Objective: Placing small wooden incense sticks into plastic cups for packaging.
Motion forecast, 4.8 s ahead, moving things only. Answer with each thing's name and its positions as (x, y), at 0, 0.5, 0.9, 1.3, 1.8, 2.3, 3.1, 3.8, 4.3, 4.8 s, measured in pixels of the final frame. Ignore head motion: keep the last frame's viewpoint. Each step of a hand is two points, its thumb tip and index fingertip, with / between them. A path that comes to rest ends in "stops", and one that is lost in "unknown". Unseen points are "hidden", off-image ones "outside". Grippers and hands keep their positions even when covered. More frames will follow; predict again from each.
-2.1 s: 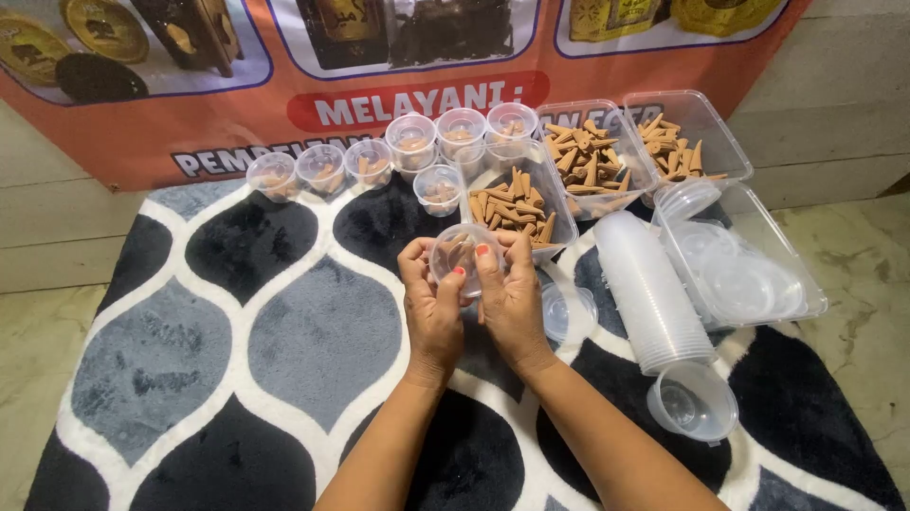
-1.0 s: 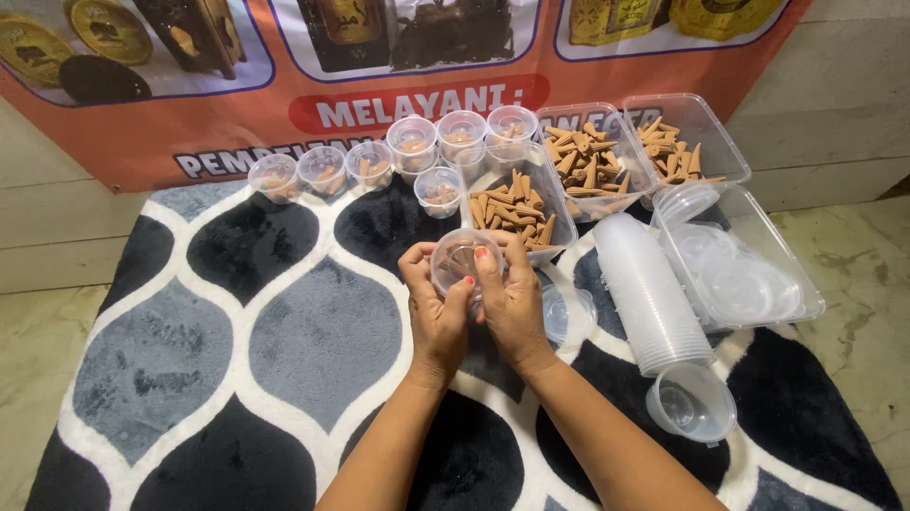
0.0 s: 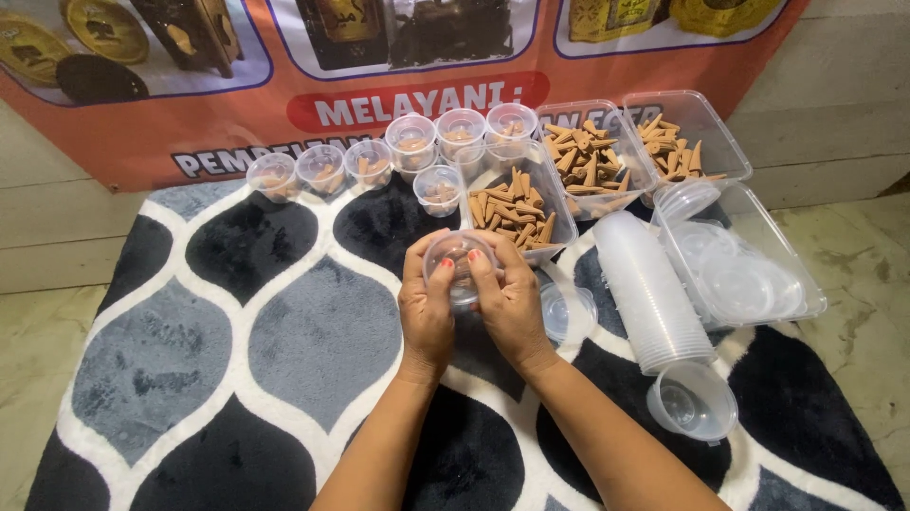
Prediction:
left hand: (446, 262)/(446, 239) (453, 266)/(447, 240) (449, 267)/(444, 247) (458, 268)/(433, 245) (453, 267)/(432, 235) (450, 263)/(434, 236) (449, 261)/(439, 238) (468, 279)/(430, 242) (465, 275)/(435, 240) (454, 269)/(444, 242)
right hand: (476, 250)/(467, 236) (474, 246)/(466, 237) (477, 250)/(479, 251) (479, 245)/(471, 230) (476, 249)/(464, 225) (458, 259)/(461, 235) (468, 254)/(472, 237) (472, 251)/(472, 231) (469, 250)/(467, 231) (466, 252)/(465, 238)

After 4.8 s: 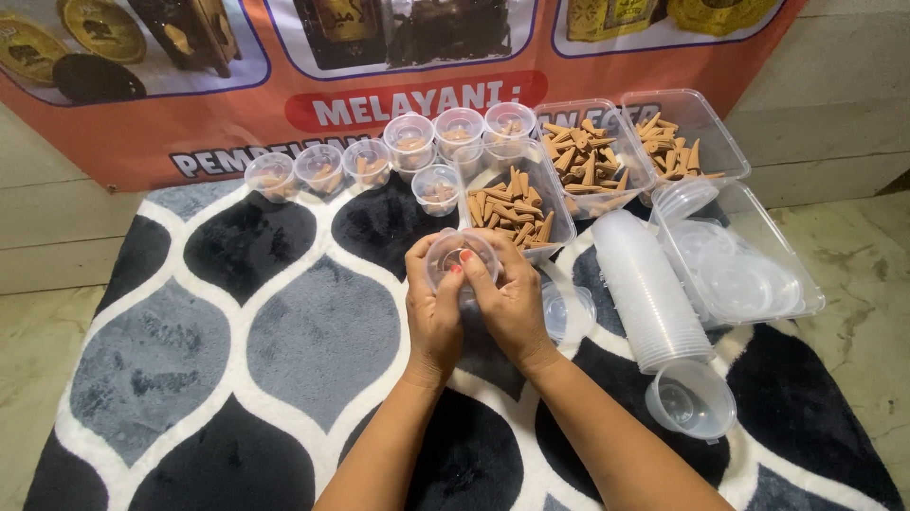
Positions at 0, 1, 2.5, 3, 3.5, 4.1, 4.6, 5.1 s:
left hand: (453, 268)/(442, 241) (462, 270)/(439, 236) (447, 264)/(442, 243) (447, 266)/(450, 240) (455, 262)/(447, 234) (459, 267)/(434, 240) (462, 268)/(446, 237) (431, 261)/(454, 241)
right hand: (464, 251)/(464, 237) (471, 248)/(474, 233) (470, 248)/(469, 230) (462, 255)/(476, 249) (474, 245)/(470, 231) stops

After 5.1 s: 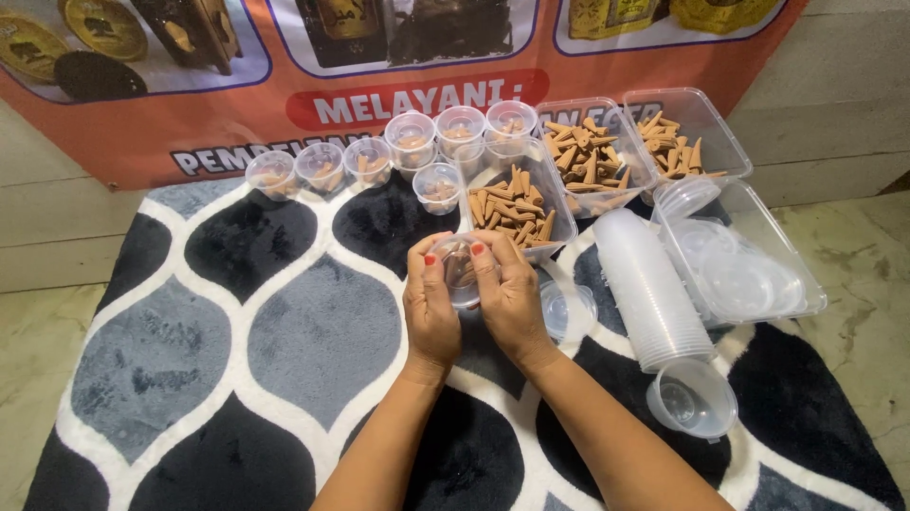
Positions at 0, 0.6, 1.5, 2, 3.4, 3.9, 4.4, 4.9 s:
left hand: (432, 260)/(455, 240) (467, 268)/(449, 239) (463, 275)/(440, 238) (438, 255)/(440, 239) (429, 251)/(440, 245) (459, 276)/(437, 252) (445, 255)/(442, 237) (444, 255)/(437, 245)
right hand: (479, 241)/(464, 238) (481, 238)/(468, 234) (474, 244)/(477, 235) (460, 259)/(473, 240) (442, 269)/(461, 244) (484, 242)/(485, 250) (464, 254)/(475, 245) (489, 238)/(487, 250)

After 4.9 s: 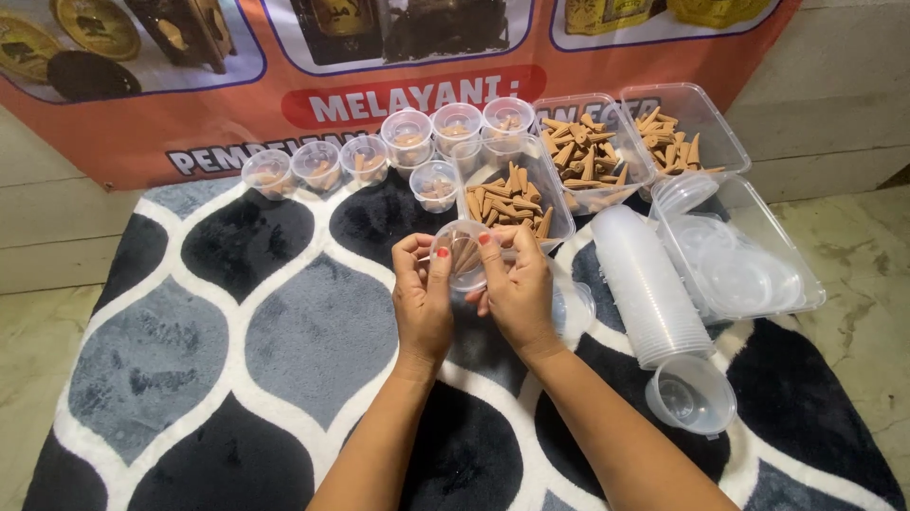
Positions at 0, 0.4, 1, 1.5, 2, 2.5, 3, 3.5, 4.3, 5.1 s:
lidded clear plastic cup of incense cones: (464, 254) (462, 260) (391, 248) (377, 214) (383, 193) stops
open clear plastic cup: (691, 395) (691, 395) (691, 395) (691, 395) (691, 395) (691, 395) (691, 395) (691, 395) (691, 404) (690, 417)
left hand: (441, 253)/(434, 242) (488, 294)/(450, 230) (423, 265)/(381, 244) (393, 236)/(365, 207) (382, 243)/(341, 209) (384, 246)/(343, 205) (383, 247)/(345, 205) (570, 279)/(559, 285) (682, 422)/(646, 436) (655, 436)/(661, 424)
right hand: (487, 235)/(484, 247) (490, 235)/(486, 249) (451, 262)/(452, 268) (446, 271)/(445, 277) (445, 273)/(444, 277) (442, 275)/(443, 280) (432, 292)/(439, 297) (431, 311)/(442, 314) (425, 315)/(437, 314) (420, 319)/(440, 319)

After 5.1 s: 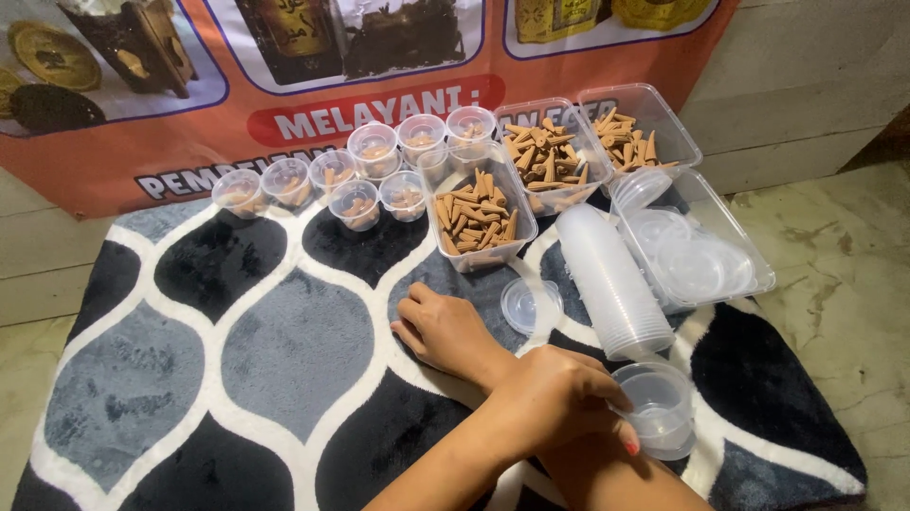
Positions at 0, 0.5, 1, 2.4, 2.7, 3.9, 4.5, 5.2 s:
open clear plastic cup: (651, 400) (526, 302) (386, 252) (406, 254) stops
open clear plastic cup: (663, 433) (665, 393) stops
brown incense cone: hidden hidden hidden (485, 192) (399, 252) (402, 263) (404, 263) (399, 269)
brown incense cone: hidden hidden hidden hidden hidden hidden (418, 219) (402, 258)
left hand: (620, 422)/(625, 409) (556, 324)/(546, 314) (402, 254)/(374, 260) (435, 270)/(381, 226) (436, 273)/(382, 226) (434, 269)/(379, 227) (435, 270)/(379, 225) (428, 263)/(378, 225)
right hand: (394, 325)/(414, 323) (393, 321)/(415, 320) (434, 244)/(451, 264) (484, 169)/(482, 207) (404, 220)/(424, 254) (523, 215)/(520, 218) (435, 221)/(437, 215) (412, 255)/(414, 251)

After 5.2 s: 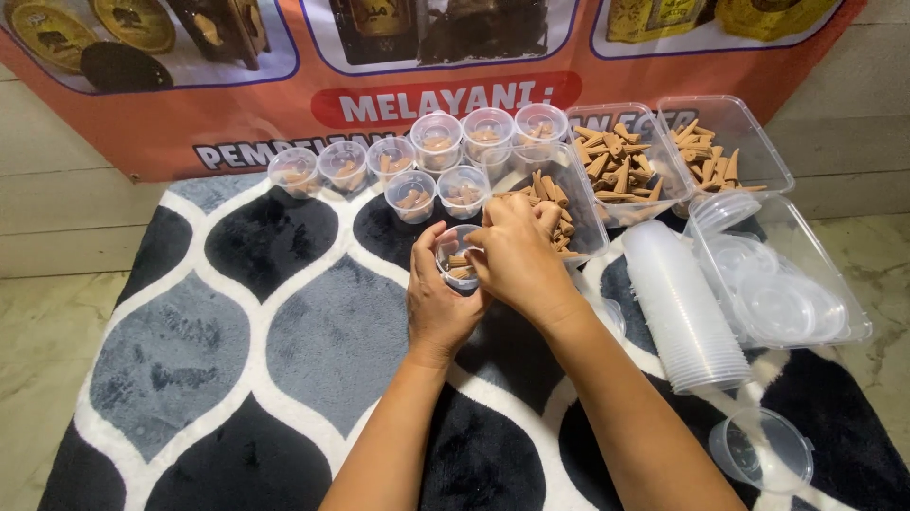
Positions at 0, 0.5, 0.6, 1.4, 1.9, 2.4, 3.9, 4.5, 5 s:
brown incense cone: hidden hidden hidden hidden (524, 211) (459, 259) (464, 262) (469, 263) hidden
brown incense cone: hidden hidden hidden hidden hidden hidden (516, 219) (517, 223) (467, 257)
left hand: (489, 269)/(443, 224) (493, 271)/(437, 223) (492, 270)/(436, 223) (490, 267)/(433, 221) (495, 270)/(438, 223) (494, 279)/(443, 225) (495, 271)/(438, 222) (500, 277)/(445, 223) (503, 282)/(450, 224)
right hand: (470, 257)/(473, 253) (560, 223)/(580, 255) (554, 227)/(574, 258) (507, 223)/(543, 271) (540, 165)/(518, 233) (445, 239)/(467, 281) (514, 217)/(561, 258) (517, 221)/(517, 228) (474, 254)/(476, 258)

